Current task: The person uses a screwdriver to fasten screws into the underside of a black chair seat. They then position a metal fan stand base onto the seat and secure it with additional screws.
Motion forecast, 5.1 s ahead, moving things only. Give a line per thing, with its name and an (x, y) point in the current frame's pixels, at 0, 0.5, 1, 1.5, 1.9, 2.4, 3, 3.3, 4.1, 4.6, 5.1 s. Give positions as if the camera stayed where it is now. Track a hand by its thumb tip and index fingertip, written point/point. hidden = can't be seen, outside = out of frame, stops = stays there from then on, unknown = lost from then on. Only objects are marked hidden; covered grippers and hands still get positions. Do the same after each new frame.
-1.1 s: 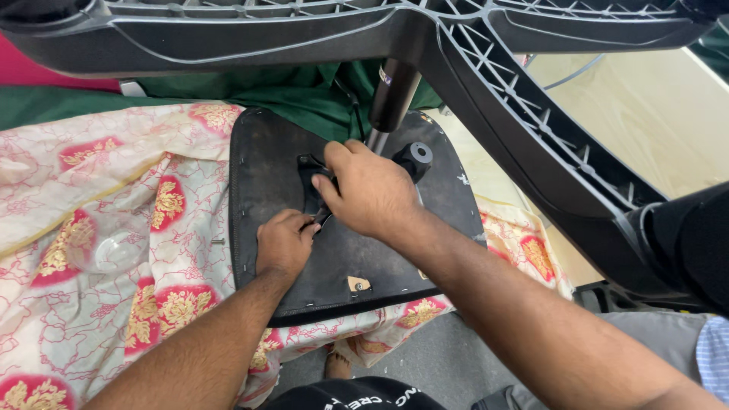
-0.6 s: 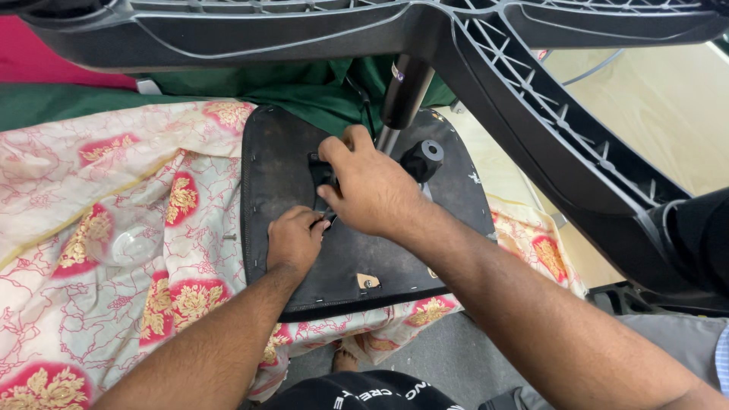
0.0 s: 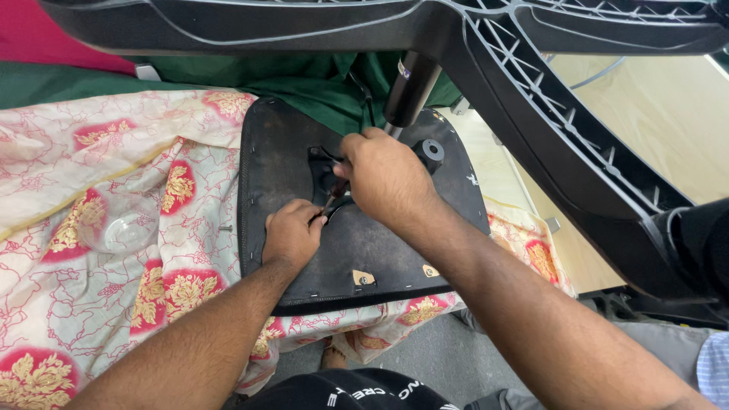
dark-handled screwdriver: (337, 195) (329, 197) (331, 195) (334, 198) (327, 197) (331, 201) (333, 192) (331, 195) (322, 186) (323, 187) (326, 193)
right hand: (333, 164)/(351, 162) (325, 176)/(343, 165) (329, 165)/(346, 160) (330, 172)/(354, 169) (326, 174)/(344, 163) (329, 176)/(354, 174) (330, 186)/(338, 161) (329, 161)/(357, 163) (318, 191)/(313, 164) (331, 181)/(319, 159) (326, 178)/(329, 166)

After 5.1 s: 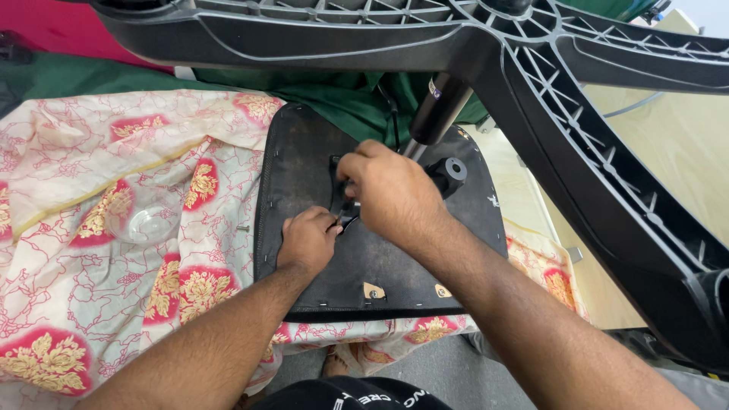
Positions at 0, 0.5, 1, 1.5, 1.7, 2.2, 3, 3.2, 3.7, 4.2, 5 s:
right hand: (348, 188)/(351, 177) (338, 187)/(359, 178) (335, 192)/(351, 187) (337, 185)/(352, 181) (342, 189)/(355, 167) (342, 195)/(347, 172) (349, 188)/(371, 182) (338, 199)/(339, 178) (337, 196)/(335, 174) (340, 197)/(342, 177) (352, 193)/(367, 168)

